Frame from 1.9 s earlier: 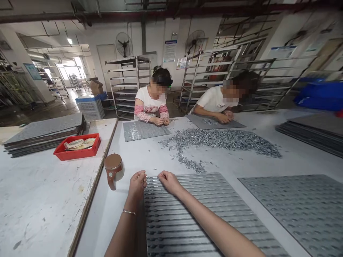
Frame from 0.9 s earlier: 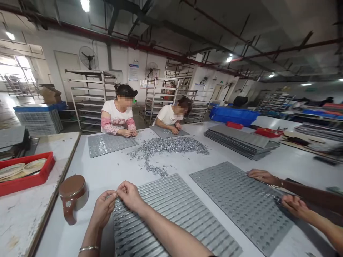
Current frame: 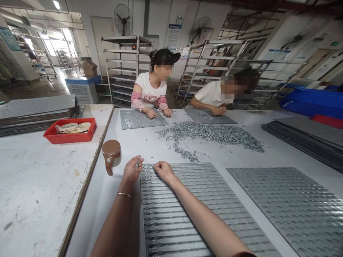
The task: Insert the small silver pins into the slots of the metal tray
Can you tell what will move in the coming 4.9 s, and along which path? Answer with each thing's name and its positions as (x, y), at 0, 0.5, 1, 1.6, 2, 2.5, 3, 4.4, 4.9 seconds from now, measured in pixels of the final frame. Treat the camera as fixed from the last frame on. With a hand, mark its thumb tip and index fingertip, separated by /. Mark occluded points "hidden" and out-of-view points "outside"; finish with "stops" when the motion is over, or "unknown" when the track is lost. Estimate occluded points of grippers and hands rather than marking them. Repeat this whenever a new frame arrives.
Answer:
handful of small silver pins: (137, 165) (140, 168) (144, 171) (143, 169) (145, 171) (146, 173) (142, 168) stops
left hand: (140, 158)/(140, 157) (142, 158)/(142, 161) (150, 165)/(147, 164) (144, 159)/(144, 161) (149, 164)/(149, 162) (152, 166)/(148, 166) (145, 161)/(145, 162) stops
right hand: (156, 167)/(155, 171) (155, 165)/(155, 166) (150, 163)/(150, 167) (156, 170)/(154, 173) (154, 165)/(153, 167) (152, 167)/(155, 171) (156, 173)/(156, 175) (156, 169)/(156, 172) (155, 169)/(156, 171)

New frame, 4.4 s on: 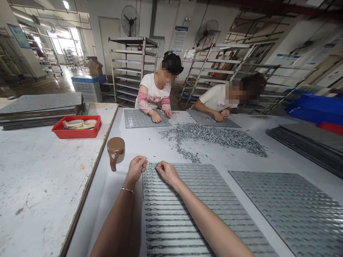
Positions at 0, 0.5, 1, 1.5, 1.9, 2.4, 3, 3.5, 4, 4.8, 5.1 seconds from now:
left hand: (147, 158)/(145, 160) (146, 157)/(145, 160) (140, 152)/(151, 154) (143, 152)/(154, 155) (147, 153)/(157, 155) (150, 160)/(149, 158) (145, 158)/(145, 157) (146, 159)/(145, 159) (152, 165)/(150, 164) (148, 160)/(148, 163) (147, 155)/(155, 162)
right hand: (158, 168)/(157, 170) (157, 167)/(157, 170) (151, 161)/(148, 162) (151, 165)/(149, 166) (152, 164)/(150, 163) (164, 164)/(162, 164) (160, 179)/(159, 183) (160, 176)/(159, 180) (158, 168)/(158, 171) (159, 180)/(160, 181) (157, 170)/(155, 168)

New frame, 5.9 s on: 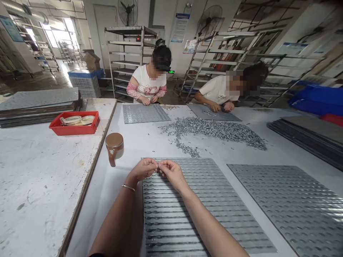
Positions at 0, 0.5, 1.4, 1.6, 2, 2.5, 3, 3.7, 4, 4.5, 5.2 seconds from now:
handful of small silver pins: (153, 170) (144, 165) (146, 165) (145, 164) (144, 165) (144, 164) (144, 163) hidden hidden hidden hidden
left hand: (160, 165)/(156, 168) (149, 156)/(149, 160) (152, 159)/(151, 158) (148, 159)/(148, 157) (148, 159)/(148, 157) (147, 159)/(147, 156) (146, 157)/(144, 156) unknown
right hand: (158, 164)/(158, 166) (159, 178)/(159, 181) (160, 178)/(160, 182) (160, 180)/(157, 184) (163, 184)/(156, 184) (161, 170)/(155, 169) (160, 168)/(154, 169) (166, 181)/(163, 177) (169, 189)/(167, 192) (171, 195)/(168, 196) (181, 196)/(176, 194)

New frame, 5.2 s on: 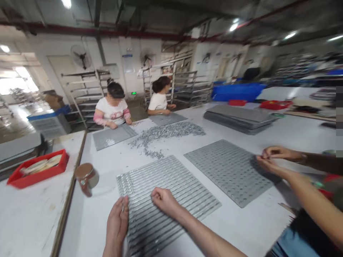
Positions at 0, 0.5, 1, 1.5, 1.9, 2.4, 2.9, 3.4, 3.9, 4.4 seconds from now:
handful of small silver pins: hidden (118, 215) (123, 214) (131, 216) (124, 215) (127, 212) (139, 212) (140, 215) (140, 218) hidden
right hand: (157, 200)/(152, 200) (144, 196)/(143, 202) (141, 197)/(139, 197) (138, 207)/(138, 209) (142, 198)/(143, 205) (138, 201)/(136, 202) (144, 214)/(144, 222) (145, 214)/(144, 220) (144, 206)/(145, 213) (140, 208)/(147, 213)

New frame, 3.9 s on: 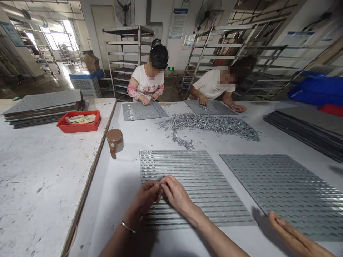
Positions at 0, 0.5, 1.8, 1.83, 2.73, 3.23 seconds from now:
left hand: (160, 183)/(161, 190) (158, 184)/(155, 191) (148, 176)/(156, 172) (150, 177)/(156, 172) (147, 174)/(146, 175) (156, 180)/(156, 186)
right hand: (163, 183)/(162, 188) (159, 183)/(163, 189) (158, 187)/(157, 191) (159, 187)/(157, 191) (158, 180)/(159, 181) (159, 183)/(160, 187)

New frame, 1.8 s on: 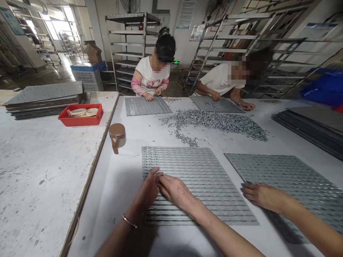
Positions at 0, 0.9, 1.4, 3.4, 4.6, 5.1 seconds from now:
left hand: (152, 173)/(159, 169) (150, 171)/(148, 171) (159, 176)/(158, 182) unknown
right hand: (161, 183)/(158, 187) (160, 176)/(161, 177) (162, 180)/(162, 183) unknown

